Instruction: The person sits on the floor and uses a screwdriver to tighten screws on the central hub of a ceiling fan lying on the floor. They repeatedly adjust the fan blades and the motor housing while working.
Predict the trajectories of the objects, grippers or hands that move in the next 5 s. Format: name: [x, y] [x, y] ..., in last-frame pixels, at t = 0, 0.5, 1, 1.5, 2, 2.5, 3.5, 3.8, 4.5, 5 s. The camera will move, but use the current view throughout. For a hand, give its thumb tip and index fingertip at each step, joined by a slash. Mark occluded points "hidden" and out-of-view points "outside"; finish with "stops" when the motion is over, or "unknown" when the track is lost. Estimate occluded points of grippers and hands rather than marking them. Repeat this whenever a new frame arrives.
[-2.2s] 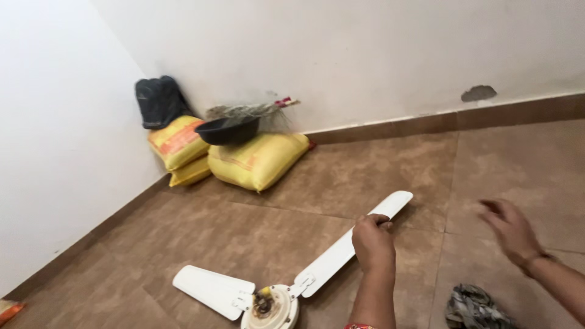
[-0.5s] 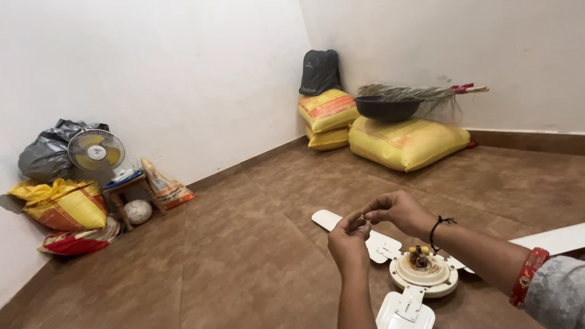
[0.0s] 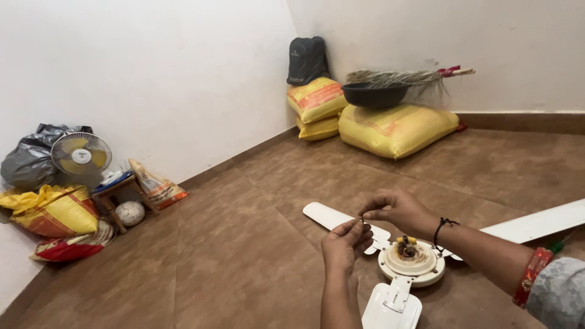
white fan blade with bracket: [391, 311] [391, 311] [391, 311] [389, 317] [388, 319] [389, 328] [397, 319] [398, 317] [387, 310] [384, 307]
small metal screw: [362, 220] [386, 239] [361, 290] [353, 309] [357, 300] [355, 311] [362, 296] [367, 279] [389, 262] [391, 260]
left hand: [359, 223]/[361, 221] [382, 239]/[385, 240] [362, 288]/[360, 288] [355, 305]/[351, 308] [358, 300]/[355, 300] [358, 310]/[354, 309] [365, 293]/[361, 295] [367, 278]/[365, 283] [386, 264]/[387, 260] [390, 261]/[387, 258]
right hand: [367, 217]/[363, 214] [392, 238]/[387, 233] [432, 284]/[429, 285] [412, 299]/[410, 307] [413, 299]/[407, 304] [417, 265]/[414, 276] [410, 274]/[407, 282] [410, 274]/[405, 283] [400, 293]/[392, 291] [399, 293]/[391, 290]

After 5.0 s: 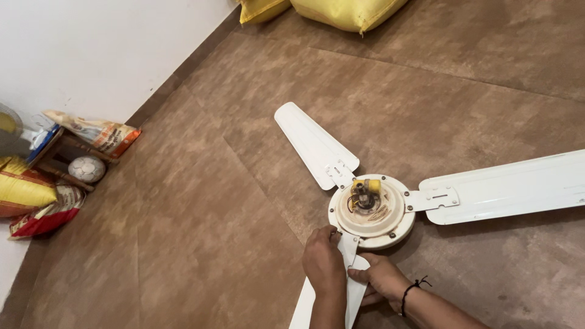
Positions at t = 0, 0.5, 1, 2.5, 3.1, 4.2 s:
white fan blade with bracket: [324, 305] [326, 294] [330, 290] [312, 324] stops
left hand: [334, 237]/[332, 231] [334, 237]/[334, 231] [339, 233]/[340, 228] [346, 239]/[347, 238] [342, 240]/[349, 226] [343, 235]/[343, 229]
right hand: [350, 271]/[347, 259] [346, 275]/[342, 260] [351, 272]/[348, 256] [363, 252]/[355, 235] [363, 249]/[360, 234] [360, 252]/[355, 234]

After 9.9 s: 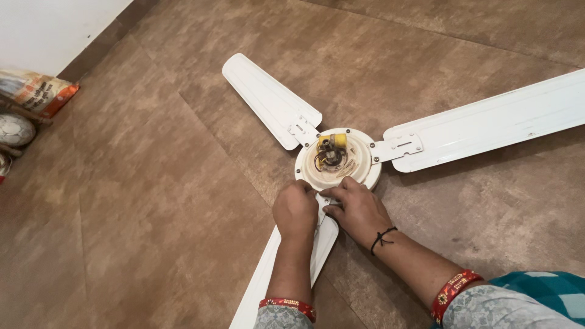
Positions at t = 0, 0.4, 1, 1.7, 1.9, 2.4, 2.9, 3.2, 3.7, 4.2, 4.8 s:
white ceiling fan motor with attached blades: [338, 161] [338, 163] [320, 174] stops
white fan blade with bracket: [271, 282] [271, 286] [266, 264] stops
small metal screw: hidden hidden hidden hidden outside hidden hidden hidden hidden [265, 205] [288, 205]
left hand: [312, 192]/[309, 190] [311, 198]/[303, 184] [320, 231]/[306, 206] outside outside outside outside outside [503, 198]/[495, 171] [273, 209]/[266, 198] [288, 209]/[288, 199]
right hand: [325, 211]/[324, 193] [326, 212]/[326, 195] [356, 200]/[358, 179] outside outside outside outside outside [577, 285]/[549, 195] [352, 264]/[342, 238] [340, 198]/[332, 178]

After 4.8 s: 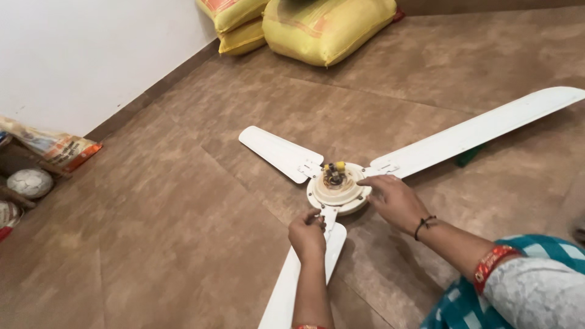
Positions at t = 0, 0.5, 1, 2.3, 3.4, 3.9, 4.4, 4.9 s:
white fan blade with bracket: [293, 288] [293, 288] [312, 263] [311, 258] [303, 254] [304, 253] [315, 255] [317, 252]
small metal screw: [319, 216] [325, 215] [291, 232] [289, 225] [330, 204] [332, 205] [287, 225] [290, 222]
left hand: [319, 219]/[318, 211] [325, 217]/[322, 212] [292, 230]/[290, 232] [292, 223]/[290, 224] [327, 207]/[327, 202] [327, 210]/[328, 203] [288, 223]/[287, 227] [294, 226]/[290, 224]
right hand: [369, 198]/[361, 183] [364, 221]/[367, 221] [350, 213]/[351, 220] [336, 211]/[335, 221] [338, 233]/[338, 235] [339, 227]/[338, 232] [345, 203]/[343, 209] [344, 205]/[342, 210]

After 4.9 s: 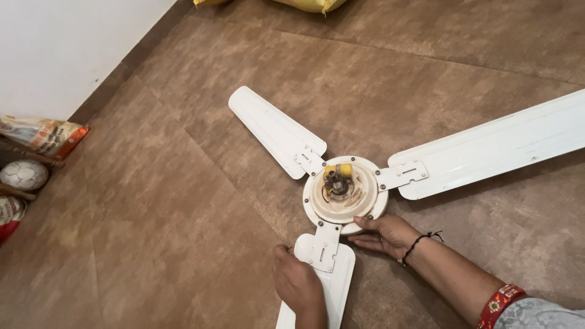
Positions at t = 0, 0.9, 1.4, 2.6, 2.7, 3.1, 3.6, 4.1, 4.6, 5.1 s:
white fan blade with bracket: [322, 290] [324, 295] [319, 294] [306, 295] stops
small metal screw: [285, 251] [291, 246] [284, 247] [289, 237] [297, 235] [329, 226] [331, 226] stops
left hand: [291, 255]/[286, 250] [294, 247]/[290, 244] [286, 246]/[285, 247] [289, 236]/[288, 234] [299, 234]/[300, 230] [323, 229]/[324, 223] [329, 232]/[331, 221] [329, 228]/[331, 222] [334, 234]/[338, 229] [335, 231]/[329, 217]

